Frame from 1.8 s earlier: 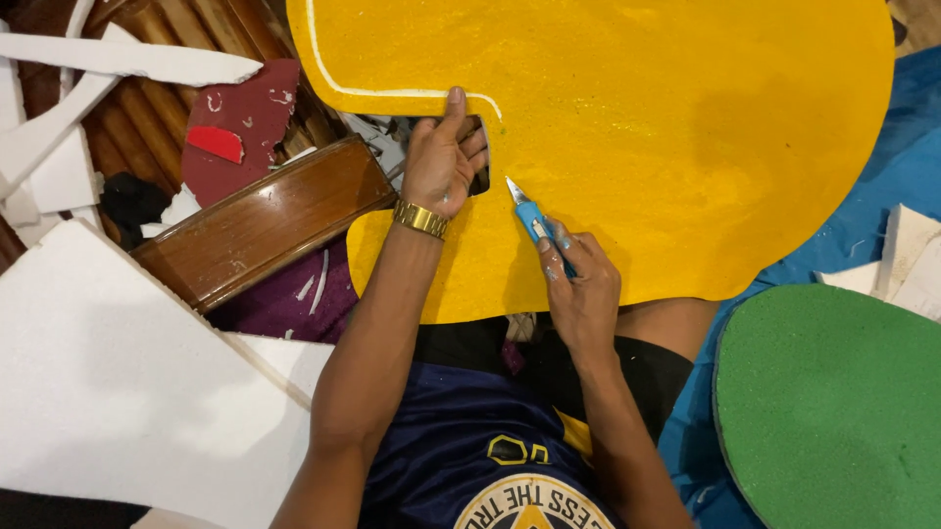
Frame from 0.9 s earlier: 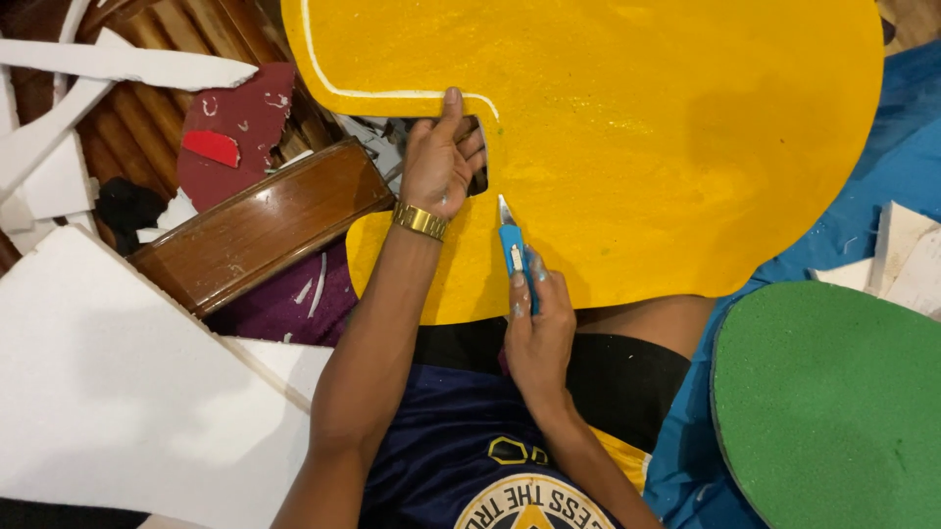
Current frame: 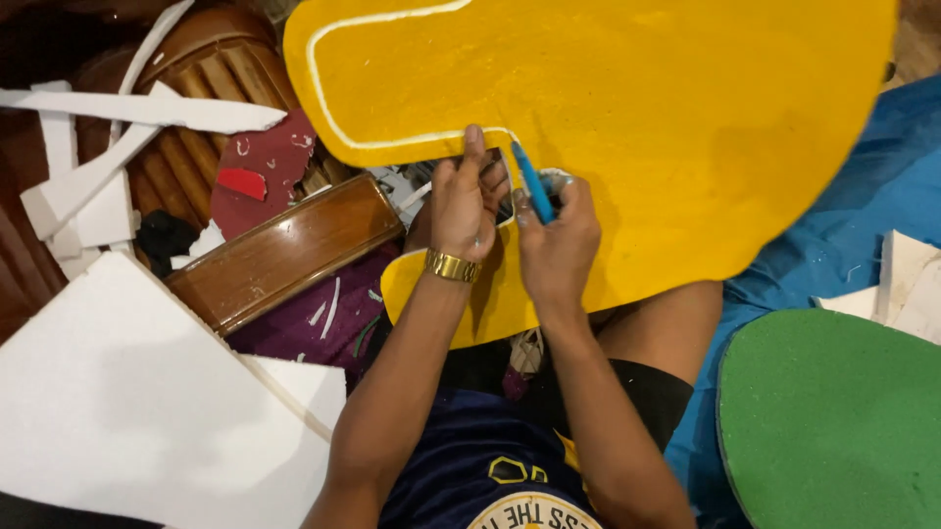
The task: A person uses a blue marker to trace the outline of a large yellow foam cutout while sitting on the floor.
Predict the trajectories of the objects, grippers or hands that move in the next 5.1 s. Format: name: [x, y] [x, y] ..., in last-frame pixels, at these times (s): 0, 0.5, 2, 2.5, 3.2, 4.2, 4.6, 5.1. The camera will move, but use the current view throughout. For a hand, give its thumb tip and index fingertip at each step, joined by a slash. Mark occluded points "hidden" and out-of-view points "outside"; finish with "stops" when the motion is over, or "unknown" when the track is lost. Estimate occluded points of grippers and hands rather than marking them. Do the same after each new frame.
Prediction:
large yellow foam cutout: [625, 129] [628, 124] [622, 72] [572, 109] [595, 141] [598, 147] stops
blue craft knife: [534, 187] [531, 183] [683, 265] [727, 280] [592, 220] [589, 223] stops
left hand: [473, 127]/[475, 173] [459, 134]/[470, 166] [530, 172]/[530, 160] [500, 160]/[495, 185] [518, 181]/[523, 196] [521, 182]/[532, 188] stops
right hand: [518, 194]/[538, 189] [512, 208]/[534, 203] [665, 252]/[666, 252] [700, 283]/[695, 287] [598, 230]/[598, 218] [597, 231]/[596, 230] stops

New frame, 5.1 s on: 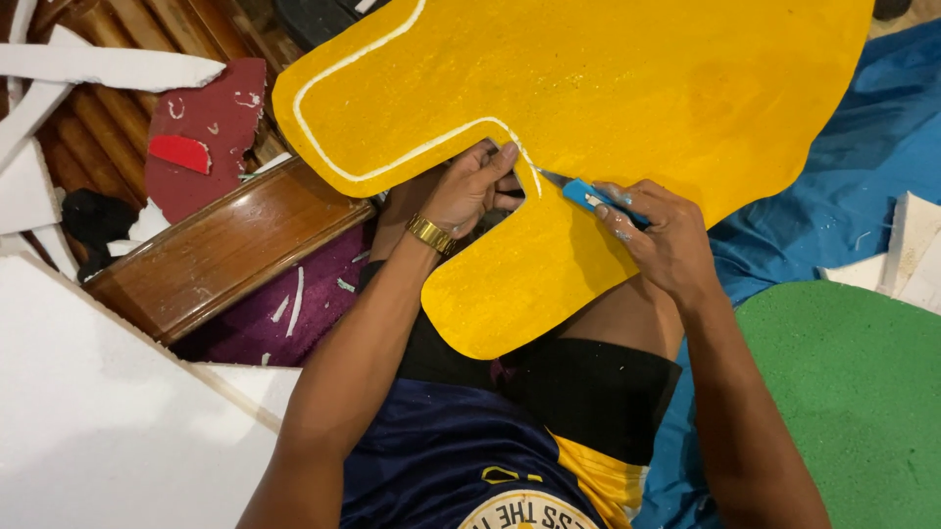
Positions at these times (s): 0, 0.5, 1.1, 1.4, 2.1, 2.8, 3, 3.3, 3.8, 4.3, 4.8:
large yellow foam cutout: [603, 97] [603, 96] [602, 95] [600, 95] [587, 88] [586, 95] [582, 88] [576, 85] [569, 85] [545, 76] [535, 76]
blue craft knife: [593, 198] [594, 209] [593, 212] [592, 219] [587, 221] [585, 221] [583, 229] [579, 231] [575, 230] [571, 226] [564, 232]
left hand: [513, 144]/[524, 146] [512, 144]/[523, 145] [515, 140]/[525, 145] [515, 140]/[523, 147] [503, 140]/[509, 151] [510, 132]/[507, 152] [509, 132]/[504, 154] [507, 129]/[500, 151] [504, 128]/[497, 150] [492, 122]/[496, 131] [486, 126]/[493, 131]
right hand: [600, 209]/[600, 201] [602, 218]/[602, 211] [596, 225]/[598, 217] [598, 228]/[598, 226] [592, 234]/[594, 230] [591, 236]/[595, 223] [588, 243]/[591, 227] [585, 247]/[588, 233] [580, 246]/[581, 233] [576, 239]/[578, 228] [568, 247]/[573, 232]

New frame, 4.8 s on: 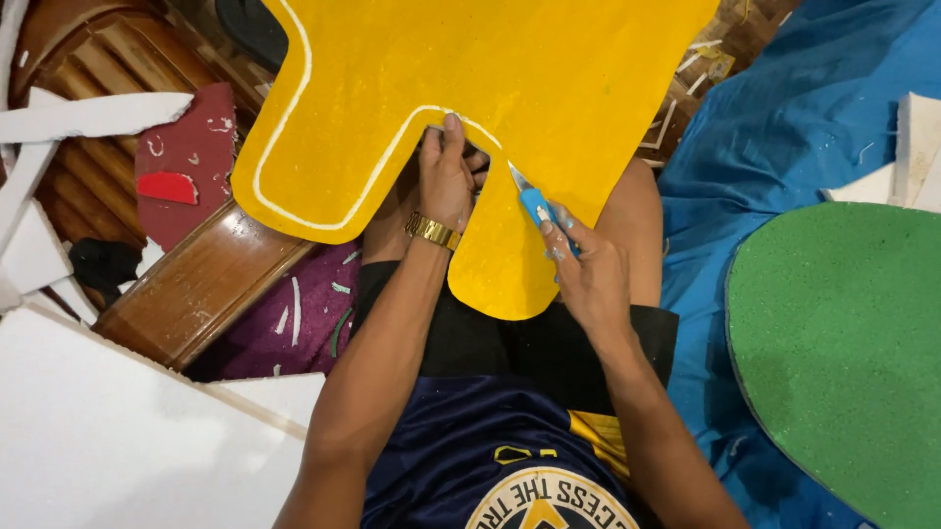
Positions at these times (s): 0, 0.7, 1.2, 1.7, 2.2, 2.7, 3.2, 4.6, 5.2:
large yellow foam cutout: [493, 62] [488, 59] [484, 56] [481, 57] [478, 58] [476, 60] stops
blue craft knife: [541, 212] [534, 213] [538, 208] [531, 211] [526, 221] [523, 230] [520, 240] [528, 230] [528, 232]
right hand: [546, 226]/[551, 210] [542, 230]/[548, 215] [546, 227]/[551, 213] [539, 229]/[545, 213] [533, 239]/[540, 223] [529, 247]/[536, 230] [525, 262]/[531, 244] [534, 250]/[542, 233] [534, 250]/[545, 235]

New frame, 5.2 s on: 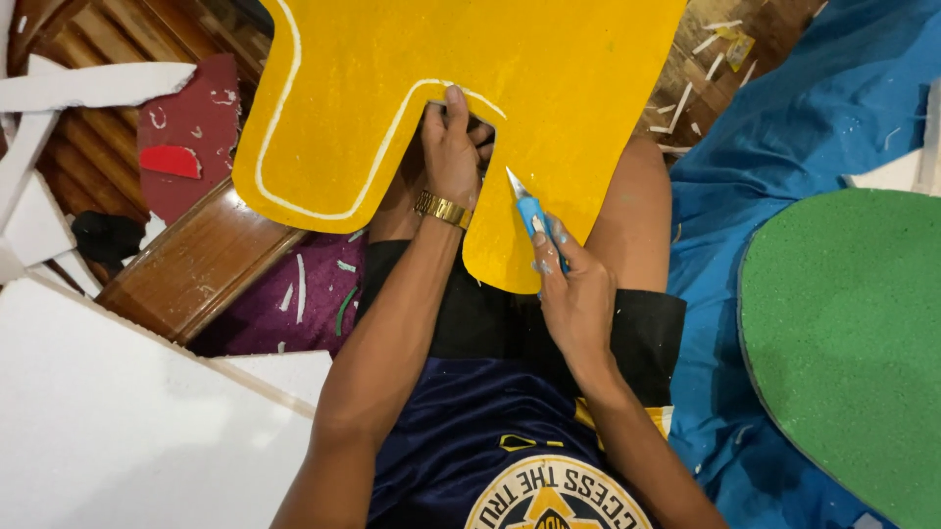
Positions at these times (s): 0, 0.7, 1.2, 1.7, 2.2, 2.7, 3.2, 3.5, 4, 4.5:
blue craft knife: [534, 219] [530, 219] [531, 222] [526, 224] [524, 227] [521, 234] [517, 242] [516, 248] [512, 259] [507, 273]
right hand: [540, 238]/[551, 222] [535, 239]/[547, 222] [536, 243]/[546, 224] [530, 246]/[541, 227] [528, 250]/[536, 230] [523, 256]/[531, 237] [520, 264]/[527, 244] [519, 270]/[525, 251] [515, 282]/[518, 260] [510, 298]/[509, 279]

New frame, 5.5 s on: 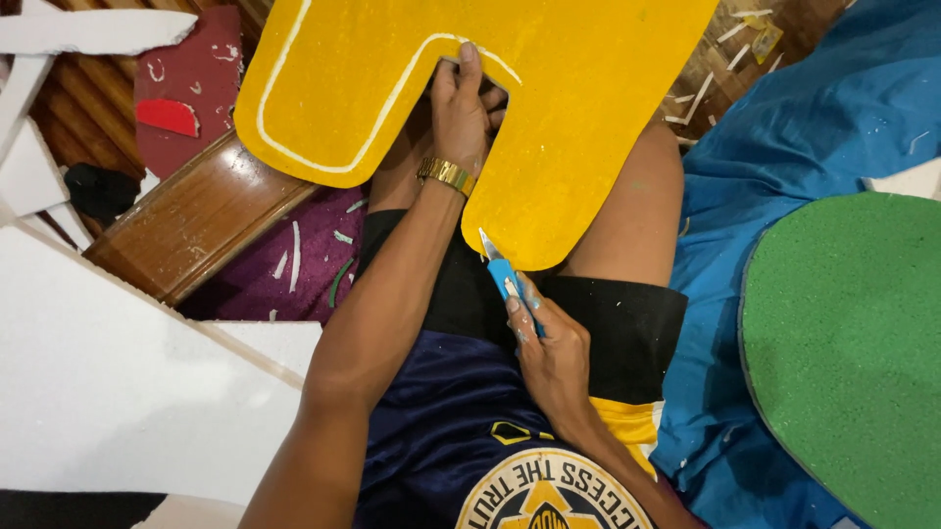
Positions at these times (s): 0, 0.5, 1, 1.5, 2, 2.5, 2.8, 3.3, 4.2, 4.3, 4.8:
large yellow foam cutout: [503, 22] outside outside outside outside outside outside outside [597, 1] [611, 10] [619, 22]
blue craft knife: [507, 282] [567, 218] [561, 184] [558, 186] [558, 187] [554, 184] [579, 164] [531, 97] [705, 163] [661, 171] [617, 140]
left hand: [466, 51]/[474, 75] [466, 52]/[475, 77] [468, 47]/[481, 68] [468, 53]/[482, 71] [467, 51]/[478, 79] [472, 58]/[483, 75] [474, 61]/[487, 74] [473, 59]/[486, 82] [499, 67]/[497, 101] [507, 69]/[503, 102] [503, 86]/[512, 106]
right hand: [510, 308]/[510, 281] [562, 253]/[574, 230] [564, 202]/[578, 190] [560, 206]/[574, 193] [560, 208]/[572, 196] [557, 205]/[568, 192] [568, 187]/[586, 178] [517, 133]/[542, 134] [693, 182]/[691, 176] [652, 189]/[662, 171] [614, 162]/[620, 132]

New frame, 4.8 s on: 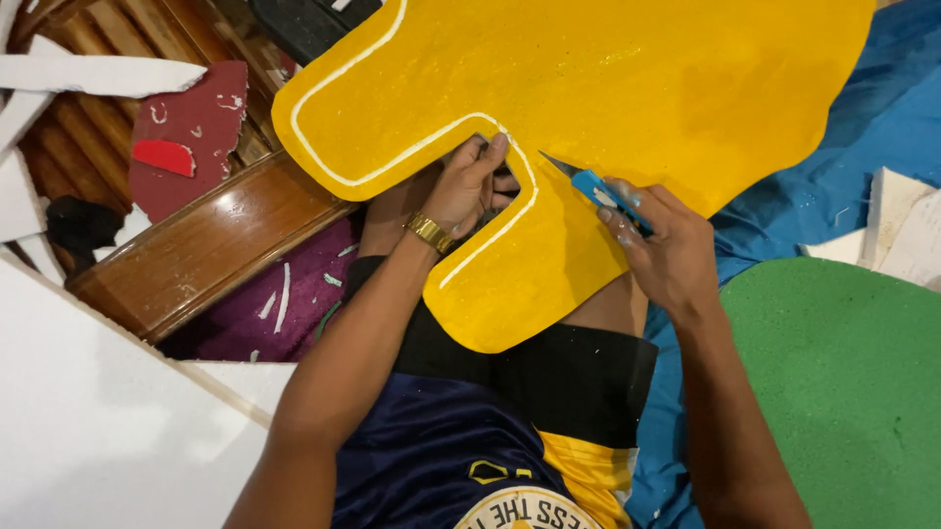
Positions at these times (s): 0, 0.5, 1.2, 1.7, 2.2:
blue craft knife: [603, 195] [586, 192] [585, 220] [577, 230] [569, 238]
right hand: [601, 214]/[606, 189] [589, 207]/[591, 191] [590, 240]/[591, 220] [582, 247]/[581, 234] [568, 254]/[574, 237]

